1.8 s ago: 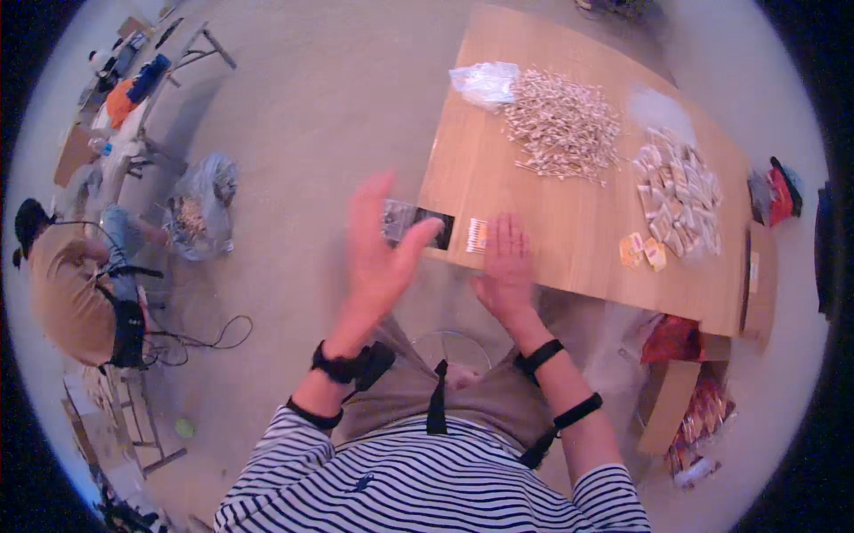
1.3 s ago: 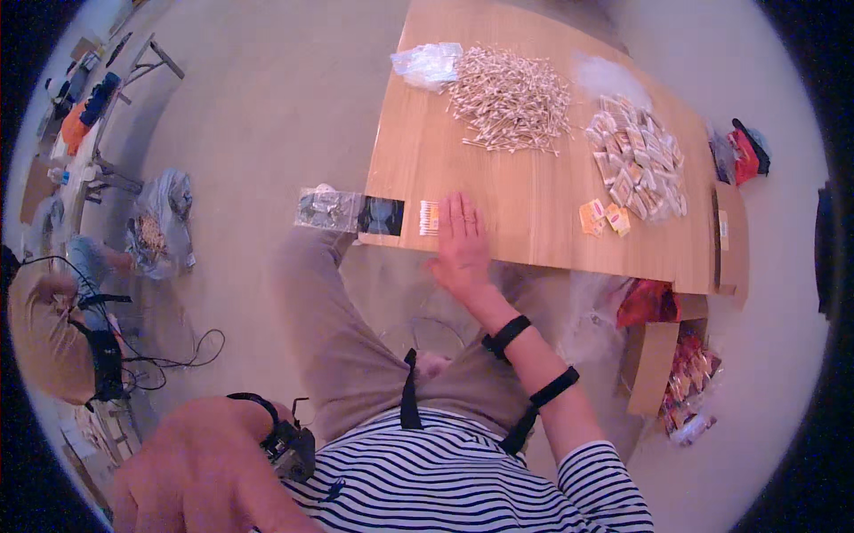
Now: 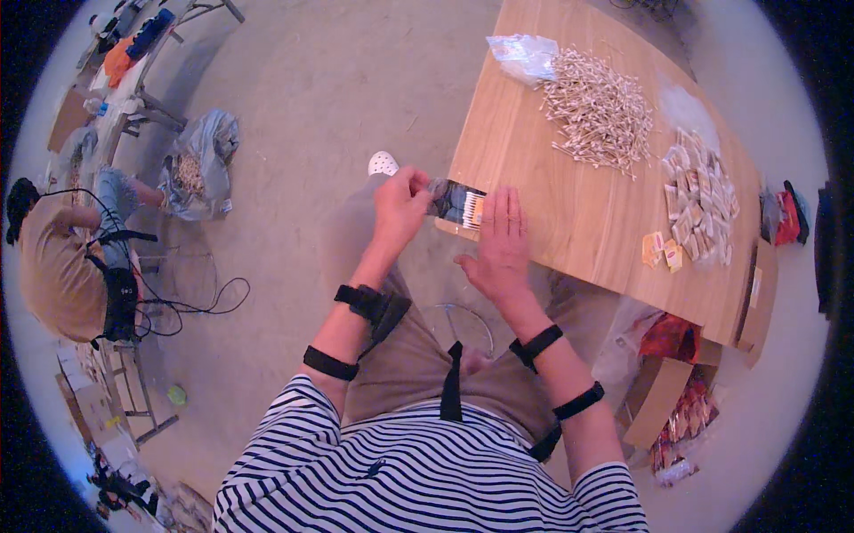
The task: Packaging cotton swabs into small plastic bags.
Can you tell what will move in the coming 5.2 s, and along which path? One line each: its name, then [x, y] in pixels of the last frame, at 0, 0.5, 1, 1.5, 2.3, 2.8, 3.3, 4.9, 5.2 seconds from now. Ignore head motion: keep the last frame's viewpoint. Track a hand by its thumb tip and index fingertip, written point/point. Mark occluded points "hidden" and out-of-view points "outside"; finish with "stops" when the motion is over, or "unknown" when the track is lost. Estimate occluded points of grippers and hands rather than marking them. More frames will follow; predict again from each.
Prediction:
row of cotton swabs with paper label: [478, 211] [444, 191] [433, 192] [430, 191] [437, 181] [443, 196] [443, 194] [434, 192] [434, 191]
small clear plastic bag: [430, 196] [391, 183] [404, 182] [397, 180] [416, 176] [416, 181] [409, 180] [403, 182] [402, 182]
left hand: [427, 195]/[423, 184] [438, 188]/[434, 176] [416, 200]/[410, 201] [416, 179]/[422, 189] [443, 176]/[442, 179] [438, 177]/[441, 181] [433, 176]/[433, 182] [411, 170]/[412, 171] unknown
right hand: [467, 257]/[494, 195] [434, 237]/[458, 179] [424, 220]/[453, 173] [430, 213]/[457, 171] [445, 208]/[462, 169] [448, 233]/[482, 177] [438, 237]/[474, 182] [437, 242]/[472, 190] [439, 238]/[472, 182]

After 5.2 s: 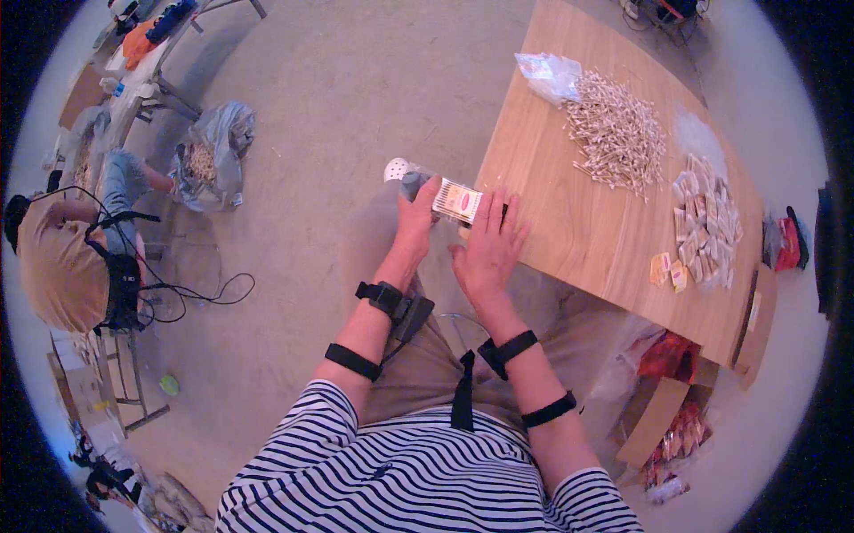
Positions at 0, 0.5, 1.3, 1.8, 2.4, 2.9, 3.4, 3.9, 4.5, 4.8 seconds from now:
small bunch of cotton swabs: hidden hidden hidden [582, 199] [552, 226] [544, 231] [545, 230] [540, 226] [537, 231] [535, 234]
right hand: [456, 247]/[493, 194] [456, 246]/[492, 192] [557, 195]/[580, 170] [545, 226]/[558, 205] [583, 201]/[586, 189] [565, 233]/[566, 229] [573, 234]/[577, 232] [578, 237]/[581, 233] [577, 236]/[578, 231] [562, 230]/[563, 225]

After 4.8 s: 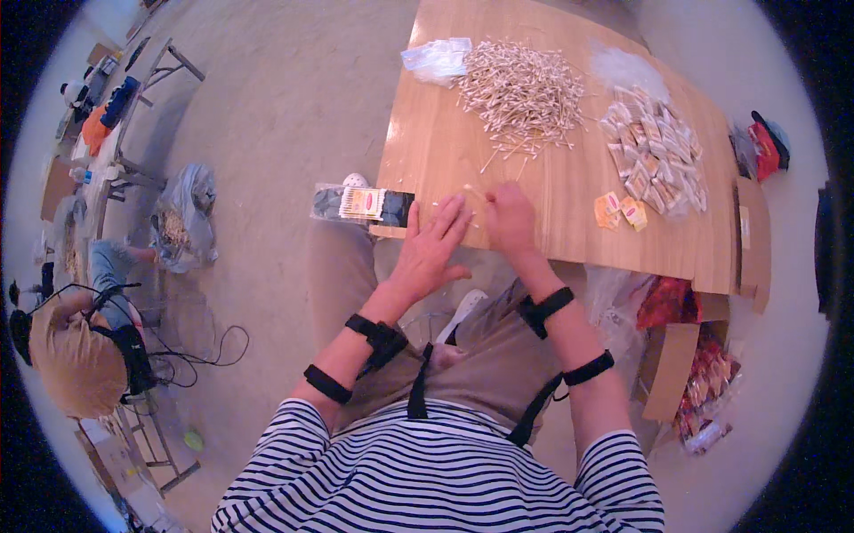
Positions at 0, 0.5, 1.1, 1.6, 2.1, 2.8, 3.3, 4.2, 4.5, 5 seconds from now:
right hand: [489, 202]/[490, 197] [507, 195]/[509, 189] [490, 183]/[493, 179] [496, 177]/[495, 174] [498, 195]/[503, 187] [527, 182]/[530, 185] [521, 194]/[527, 191] [491, 184]/[490, 175] [521, 175]/[529, 165] [511, 180]/[509, 177]

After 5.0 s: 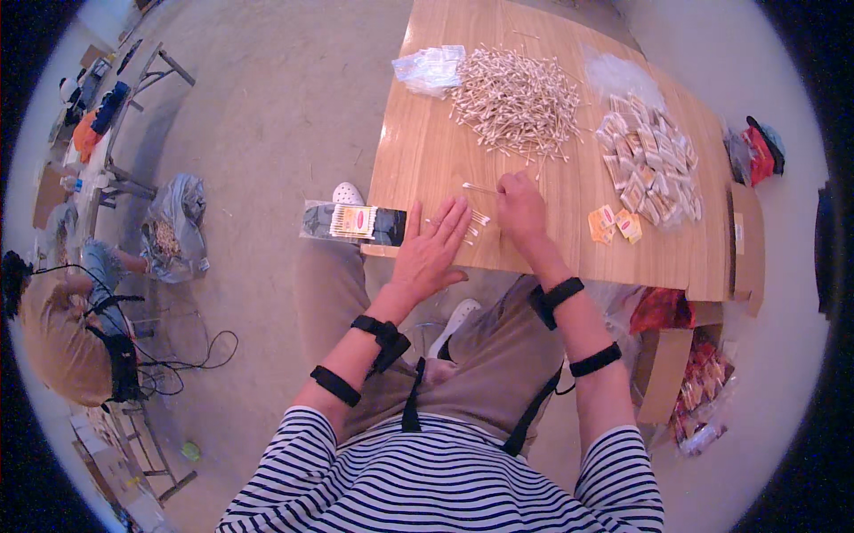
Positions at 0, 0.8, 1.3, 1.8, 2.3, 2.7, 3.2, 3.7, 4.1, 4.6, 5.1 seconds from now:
right hand: [504, 194]/[502, 190] [543, 175]/[546, 177] [535, 173]/[541, 173] [534, 197]/[536, 197] [510, 209]/[514, 200] [484, 210]/[483, 205] [544, 179]/[547, 176] [484, 210]/[477, 203] [481, 229]/[490, 201] [467, 259]/[479, 209] [465, 263]/[476, 212]

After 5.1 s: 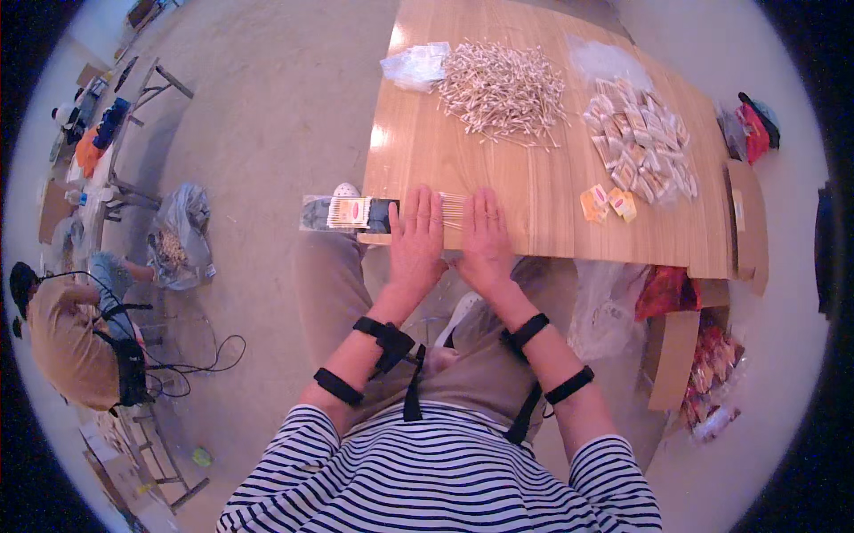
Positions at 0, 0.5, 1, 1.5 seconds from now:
left hand: [442, 261]/[434, 196] [429, 237]/[428, 189] stops
right hand: [462, 251]/[469, 199] [453, 235]/[454, 197] [450, 234]/[451, 193] [460, 248]/[476, 197]

